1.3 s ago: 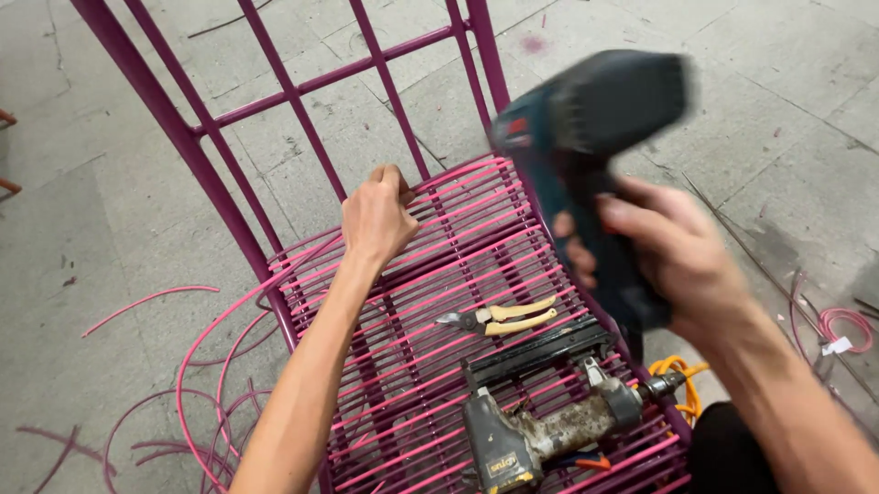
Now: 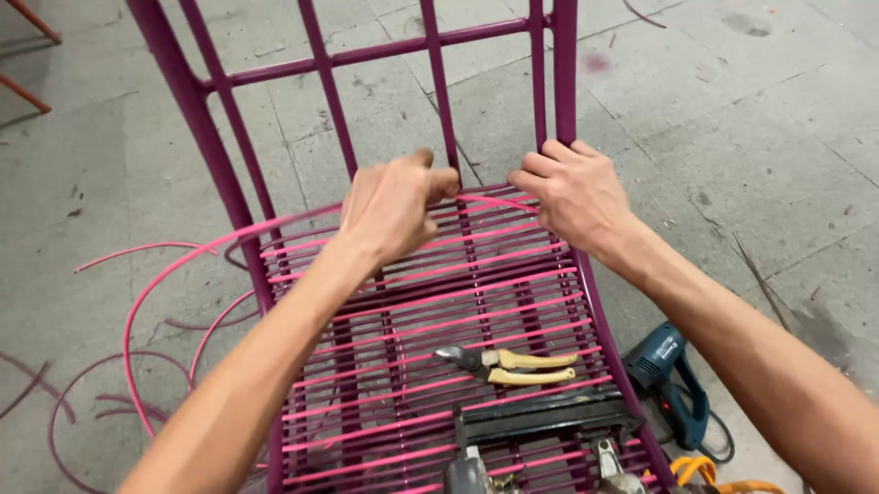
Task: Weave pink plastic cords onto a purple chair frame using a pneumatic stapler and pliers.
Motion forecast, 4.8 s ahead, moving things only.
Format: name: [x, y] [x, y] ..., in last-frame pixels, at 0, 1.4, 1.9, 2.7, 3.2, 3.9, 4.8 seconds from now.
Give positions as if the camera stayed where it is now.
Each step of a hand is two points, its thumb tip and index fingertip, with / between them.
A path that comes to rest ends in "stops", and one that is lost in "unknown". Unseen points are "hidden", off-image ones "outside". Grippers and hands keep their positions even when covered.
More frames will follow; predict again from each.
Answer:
grey pneumatic stapler: [543, 460] [543, 460] [543, 460] [543, 460] [555, 470] [556, 229] [543, 224]
pink plastic cord: [275, 224] [274, 244] [275, 249] [266, 249] [256, 256] [234, 263] [223, 270]
purple plastic cord: hidden hidden hidden hidden [242, 274] [228, 279] [215, 281]
left hand: [426, 210]/[447, 196] [431, 222]/[466, 189] [448, 206]/[457, 192] [441, 210]/[445, 197] [437, 211]/[448, 191] [430, 211]/[433, 192] [432, 214]/[433, 199]
right hand: [540, 200]/[517, 180] [515, 196]/[488, 182] [518, 194]/[490, 178] [510, 215]/[482, 192] outside/[501, 463] [534, 269]/[540, 218] [528, 263]/[534, 218]

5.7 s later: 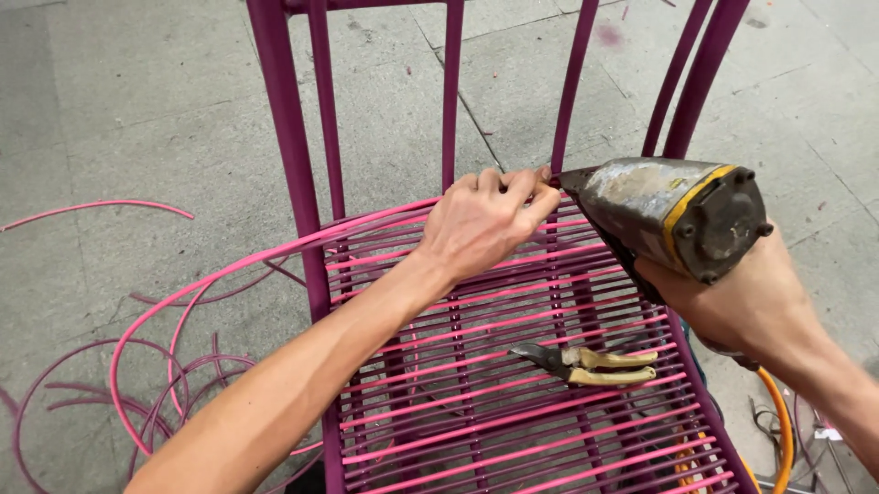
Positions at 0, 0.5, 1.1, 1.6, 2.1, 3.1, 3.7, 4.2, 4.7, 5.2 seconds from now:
grey pneumatic stapler: [662, 224] [660, 221] [620, 442] [562, 460] [584, 469] stops
pink plastic cord: [282, 250] [286, 248] [312, 245] [308, 258] [296, 234] [312, 238] [306, 231] [295, 240] [291, 243] [334, 244]
purple plastic cord: [268, 263] [272, 264] [288, 271] [303, 281] [304, 264] [303, 260] [299, 253] [308, 256] [302, 237] [388, 219]
left hand: [528, 205]/[540, 183] [530, 205]/[544, 182] [525, 214]/[548, 186] [470, 220]/[509, 189] [461, 211]/[469, 197] [440, 215]/[461, 189] [440, 219]/[478, 194] [443, 212]/[453, 197] [285, 244]/[275, 232] [331, 251]/[339, 220]
right hand: [646, 264]/[647, 219] [643, 259]/[647, 216] outside/[599, 424] [605, 493]/[548, 442] [501, 215]/[490, 191] [471, 284]/[451, 258] [510, 194]/[498, 186] [503, 194]/[497, 187] [495, 203]/[494, 194] [495, 205]/[494, 196]

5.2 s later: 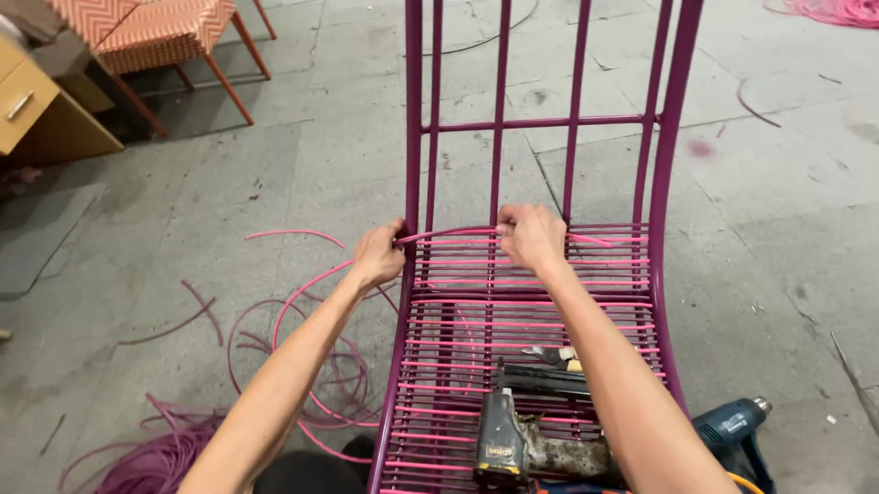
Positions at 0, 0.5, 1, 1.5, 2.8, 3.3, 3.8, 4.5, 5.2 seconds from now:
pink plastic cord: [398, 242] [399, 270] [351, 262] [376, 244] [370, 249] [368, 247] [362, 246] stops
purple plastic cord: [433, 232] [429, 250] [457, 235] [374, 261] [370, 261] [367, 258] stops
left hand: [397, 249]/[406, 232] [398, 288]/[401, 271] [425, 251]/[448, 229] [449, 249]/[477, 231] [442, 250]/[462, 235] [437, 245]/[460, 232] stops

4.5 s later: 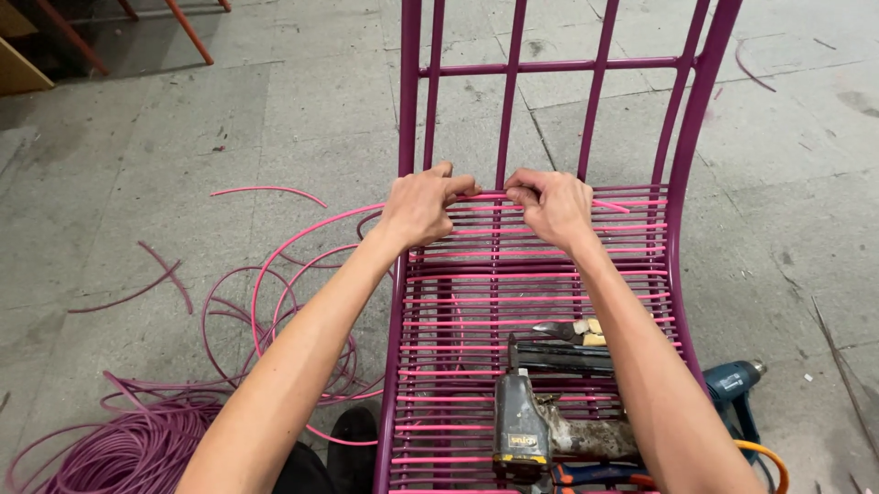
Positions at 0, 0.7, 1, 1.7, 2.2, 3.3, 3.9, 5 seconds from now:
pink plastic cord: [360, 210] [358, 210] [358, 211] [367, 216] [365, 215] [375, 213] [349, 224] [373, 211]
purple plastic cord: [364, 221] [362, 221] [362, 221] [424, 204] [421, 203] [389, 215] [441, 200] [370, 224]
left hand: [446, 208]/[472, 191] [446, 208]/[473, 190] [445, 209]/[471, 190] [469, 166]/[447, 198] [454, 190]/[452, 197] [348, 171]/[358, 166] [424, 198]/[431, 199] [451, 211]/[490, 189]

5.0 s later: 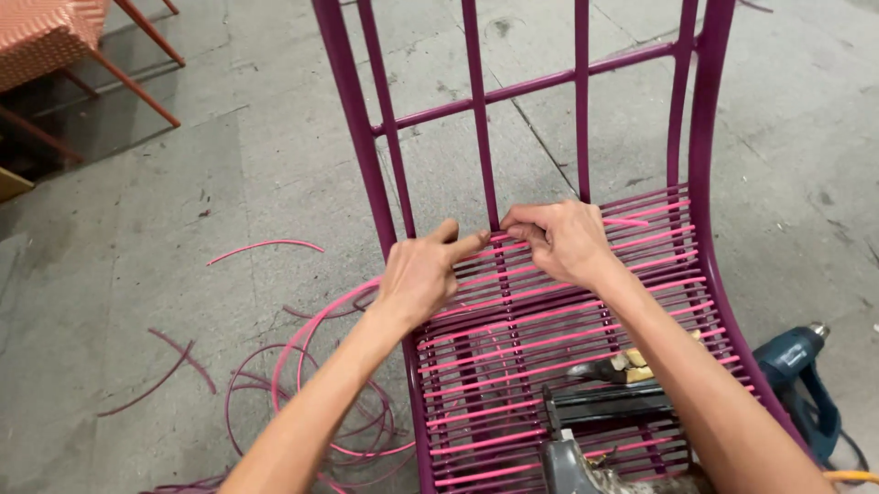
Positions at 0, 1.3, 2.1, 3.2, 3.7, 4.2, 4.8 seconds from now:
grey pneumatic stapler: [611, 449] [611, 449] [611, 449] [611, 449] [611, 449] [611, 449] [641, 450]
pink plastic cord: [364, 287] [369, 282] [357, 271] [369, 284] [359, 274] [358, 272] [347, 280]
purple plastic cord: [364, 302] [364, 296] [356, 281] hidden hidden hidden [335, 294]
left hand: [450, 263]/[488, 229] [462, 266]/[487, 236] [459, 250]/[469, 243] [459, 265]/[489, 244] [455, 263]/[488, 239] [452, 256]/[479, 236] [452, 262]/[477, 238]
right hand: [513, 227]/[506, 224] [522, 231]/[511, 227] [532, 240]/[504, 223] [524, 245]/[514, 238] [560, 234]/[534, 222] [605, 303]/[562, 288] [643, 492]/[599, 423]

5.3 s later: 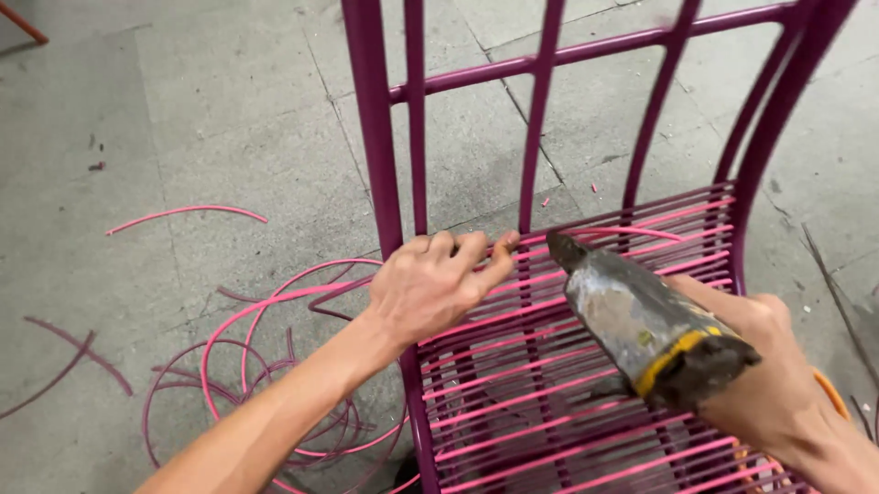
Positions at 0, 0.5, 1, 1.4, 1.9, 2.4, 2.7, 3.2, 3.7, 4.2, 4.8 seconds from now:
grey pneumatic stapler: [648, 327] [618, 319] [621, 319] [609, 320] [604, 340] [621, 480] outside stops
pink plastic cord: [336, 287] [327, 289] [328, 290] [335, 286] [334, 289] [350, 295] [368, 297] [362, 313] [386, 302] stops
purple plastic cord: [323, 296] [314, 300] [315, 301] [317, 298] [312, 307] [338, 312] [353, 318] [354, 325] [445, 280] [438, 282] [409, 302]
left hand: [479, 264]/[507, 236] [485, 260]/[492, 242] [486, 260]/[490, 243] [488, 256]/[484, 248] [483, 265]/[493, 248] [481, 270]/[511, 240] [481, 274]/[508, 226] [482, 276]/[493, 238] [432, 291]/[424, 278] [447, 295]/[417, 289] [408, 334]/[376, 317]
right hand: [654, 358]/[649, 302] [630, 353]/[630, 304] [628, 354]/[633, 308] [623, 351]/[627, 312] [617, 375]/[617, 299] outside/[559, 466] [618, 486]/[591, 445] [564, 277]/[566, 264] [568, 247]/[574, 234] [527, 256]/[521, 249] [489, 267]/[482, 254]

